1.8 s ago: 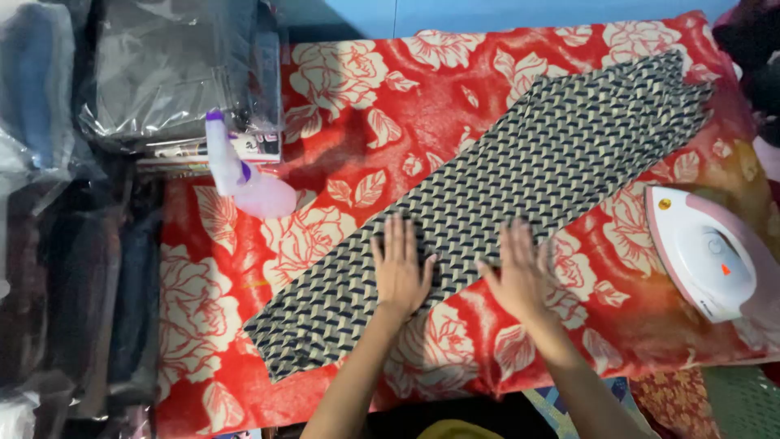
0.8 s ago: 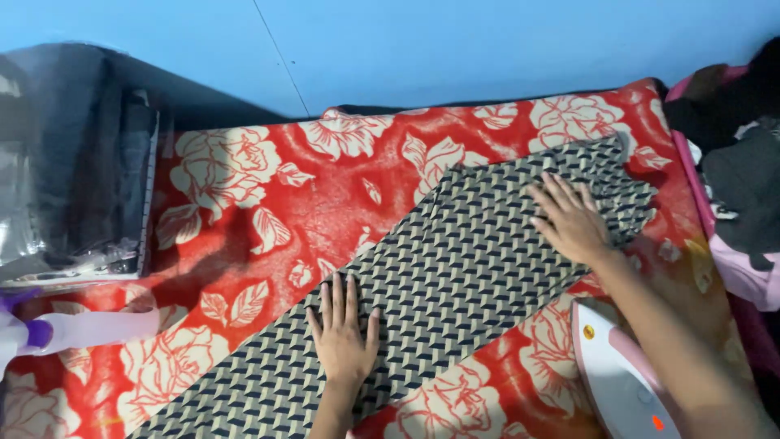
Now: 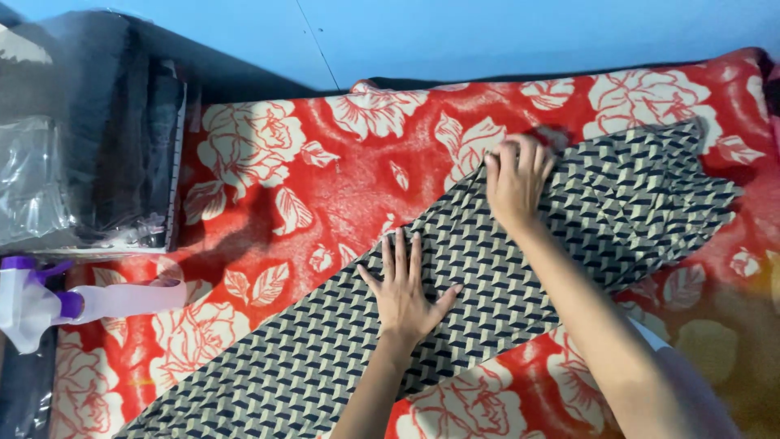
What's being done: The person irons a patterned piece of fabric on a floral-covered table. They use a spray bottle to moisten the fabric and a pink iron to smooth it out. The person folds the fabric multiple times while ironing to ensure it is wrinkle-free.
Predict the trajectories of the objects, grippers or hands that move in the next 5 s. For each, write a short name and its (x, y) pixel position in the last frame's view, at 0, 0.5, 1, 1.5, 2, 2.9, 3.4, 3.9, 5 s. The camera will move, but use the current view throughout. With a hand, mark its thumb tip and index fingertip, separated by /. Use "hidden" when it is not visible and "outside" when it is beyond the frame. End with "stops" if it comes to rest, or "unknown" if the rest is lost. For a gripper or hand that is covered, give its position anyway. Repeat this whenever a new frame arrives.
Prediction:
black and cream patterned trousers: (448, 278) (446, 282) (447, 285) (441, 277) (439, 283) (357, 327) (357, 327) (357, 327) (309, 366)
pink spray bottle with purple nozzle: (88, 302) (88, 302) (88, 302) (88, 302) (88, 302) (88, 302) (168, 310) outside (105, 406)
left hand: (458, 285)/(414, 234) (454, 260)/(445, 222) (467, 254)/(445, 212) (452, 250)/(453, 215) (459, 247)/(449, 211) (202, 385)/(165, 356) (195, 382)/(169, 350) (204, 383)/(177, 351) (130, 403)/(122, 390)
right hand: (488, 153)/(497, 154) (648, 201)/(653, 210) (631, 236)/(651, 252) (662, 240)/(659, 260) (658, 273)/(664, 280) (264, 327)/(294, 263) (168, 249)/(198, 236) (496, 399)/(519, 382) (93, 376)/(65, 355)

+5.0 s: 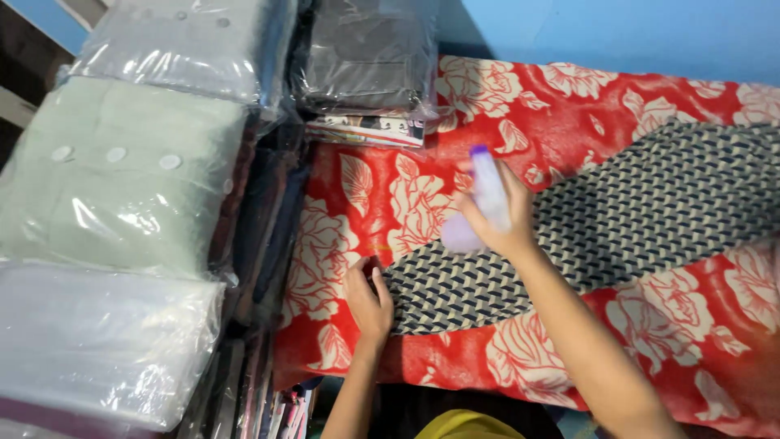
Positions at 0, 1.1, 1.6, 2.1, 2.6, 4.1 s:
black and cream patterned trousers: (603, 226) (630, 228) (634, 215) (630, 213) (629, 215) (614, 210)
pink spray bottle with purple nozzle: (478, 212) (407, 164) stops
pink and white iron: hidden outside (633, 258) (519, 259) (506, 261) (520, 242)
left hand: (375, 270)/(368, 259) (369, 271)/(370, 266) (372, 267)/(353, 287) (369, 275)/(351, 283) (376, 278)/(364, 282) (398, 277)/(401, 254)
right hand: (456, 195)/(462, 165) outside (629, 246)/(671, 257) (499, 258)/(515, 238) (485, 257)/(502, 238) (492, 238)/(519, 232)

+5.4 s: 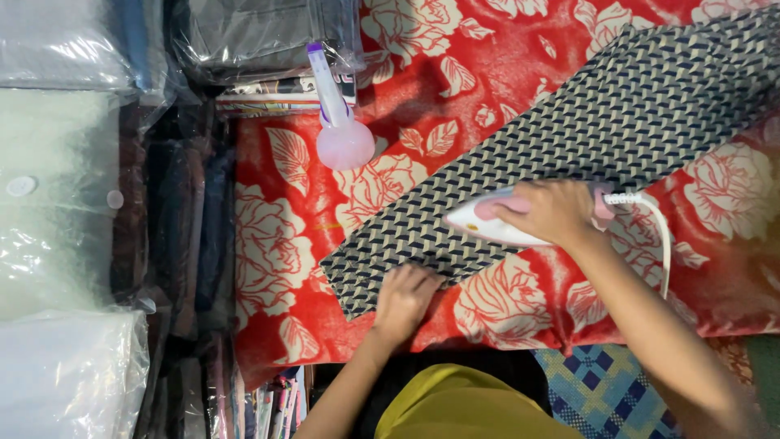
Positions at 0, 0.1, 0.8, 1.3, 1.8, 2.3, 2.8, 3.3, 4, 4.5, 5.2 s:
pink and white iron: (524, 216) (531, 221) (530, 211) (536, 224) (551, 219) (546, 229) (520, 243) (503, 249) (531, 215) (434, 233) (421, 225)
left hand: (440, 287)/(441, 282) (452, 293)/(453, 289) (446, 281)/(443, 282) (452, 288)/(448, 284) (464, 303)/(460, 279) (471, 320)/(464, 284) (441, 312)/(432, 307) (379, 281)/(353, 250) (373, 283)/(347, 254) (364, 283)/(340, 257) (362, 283)/(338, 257)
right hand: (494, 210)/(521, 203) (499, 232)/(528, 215) (501, 215)/(528, 200) (520, 259)/(521, 236) (534, 246)/(555, 225) (529, 263)/(549, 240) (492, 273)/(511, 249) (476, 273)/(500, 255) (498, 204)/(530, 202) (394, 247)/(424, 229) (385, 251)/(414, 224)

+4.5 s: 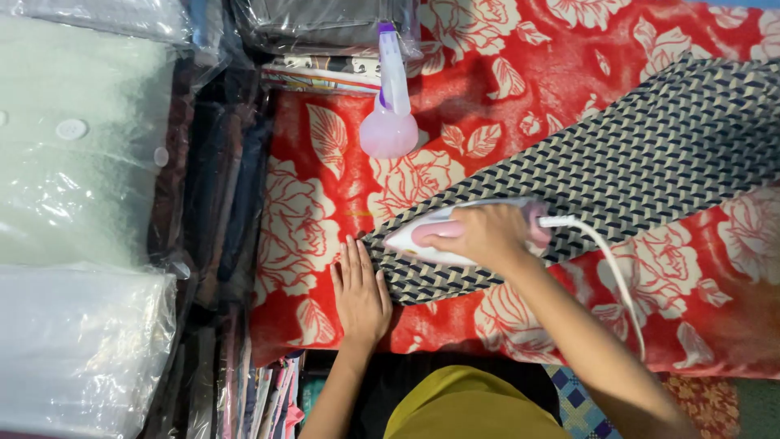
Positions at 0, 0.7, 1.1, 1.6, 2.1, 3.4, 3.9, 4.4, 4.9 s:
black and cream patterned trousers: (615, 168) (615, 168) (615, 168) (615, 168) (615, 168) (615, 168) (615, 168) (615, 168) (636, 169)
pink and white iron: (466, 234) (455, 224) (450, 223) (493, 224) (421, 265) (624, 201) (580, 217) (651, 213) (584, 225)
left hand: (381, 272)/(361, 242) (380, 272)/(360, 242) (380, 273)/(361, 242) (380, 276)/(365, 242) (381, 275)/(366, 242) (496, 241)/(467, 202) (492, 243)/(466, 204) (488, 242)/(462, 206) (385, 253)/(345, 240)
right hand: (424, 241)/(455, 228) (415, 243)/(447, 222) (407, 238)/(441, 219) (471, 198)/(502, 185) (400, 238)/(415, 221) (627, 164)/(627, 143) (563, 189)/(558, 181) (626, 192)/(610, 177) (553, 214)/(539, 196)

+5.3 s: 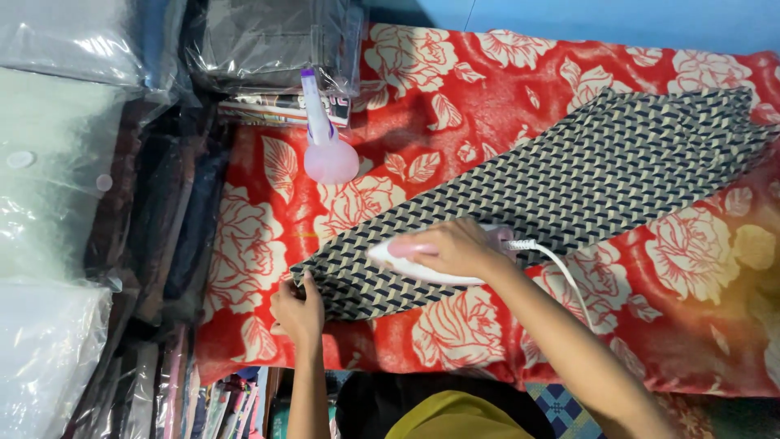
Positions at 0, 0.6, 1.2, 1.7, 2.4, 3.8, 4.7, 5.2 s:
black and cream patterned trousers: (539, 193) (533, 189) (539, 206) (488, 228) (506, 217) (488, 244) (495, 234) (492, 237)
pink and white iron: (439, 256) (429, 259) (640, 245) (732, 288) (555, 215) (583, 239) (585, 223) (581, 211)
left hand: (306, 275)/(297, 288) (305, 273)/(289, 282) (305, 268)/(289, 287) (217, 303)/(188, 327) (462, 226)/(439, 201) (479, 196)/(503, 166) (522, 164)/(522, 147) (525, 150)/(523, 142)
right hand: (413, 254)/(395, 238) (400, 262)/(383, 245) (641, 210)/(644, 193) (757, 252)/(763, 235) (535, 180)/(530, 178) (646, 168)/(654, 177) (578, 217)/(565, 193) (574, 192)/(571, 181)

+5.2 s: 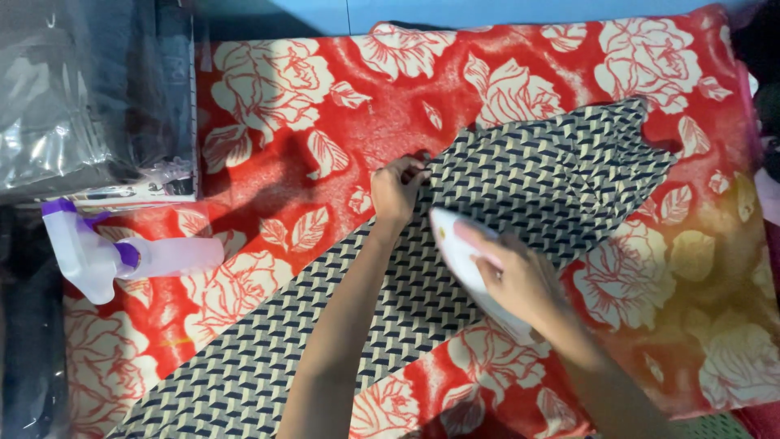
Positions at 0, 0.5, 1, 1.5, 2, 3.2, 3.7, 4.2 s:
pink and white iron: (483, 271) (484, 252) (469, 269) (452, 262) (423, 287) (480, 233) (480, 236) (484, 250)
left hand: (428, 178)/(423, 169) (404, 199)/(401, 193) (393, 271)/(369, 238) (373, 274)/(349, 242) (346, 289)/(323, 259) (413, 254)/(389, 217) stops
right hand: (466, 261)/(465, 242) (471, 238)/(465, 218) (442, 264)/(434, 242) (433, 245)/(431, 221) (397, 276)/(379, 253) (461, 207)/(462, 183) (471, 211)/(457, 176) (465, 227)/(470, 204)

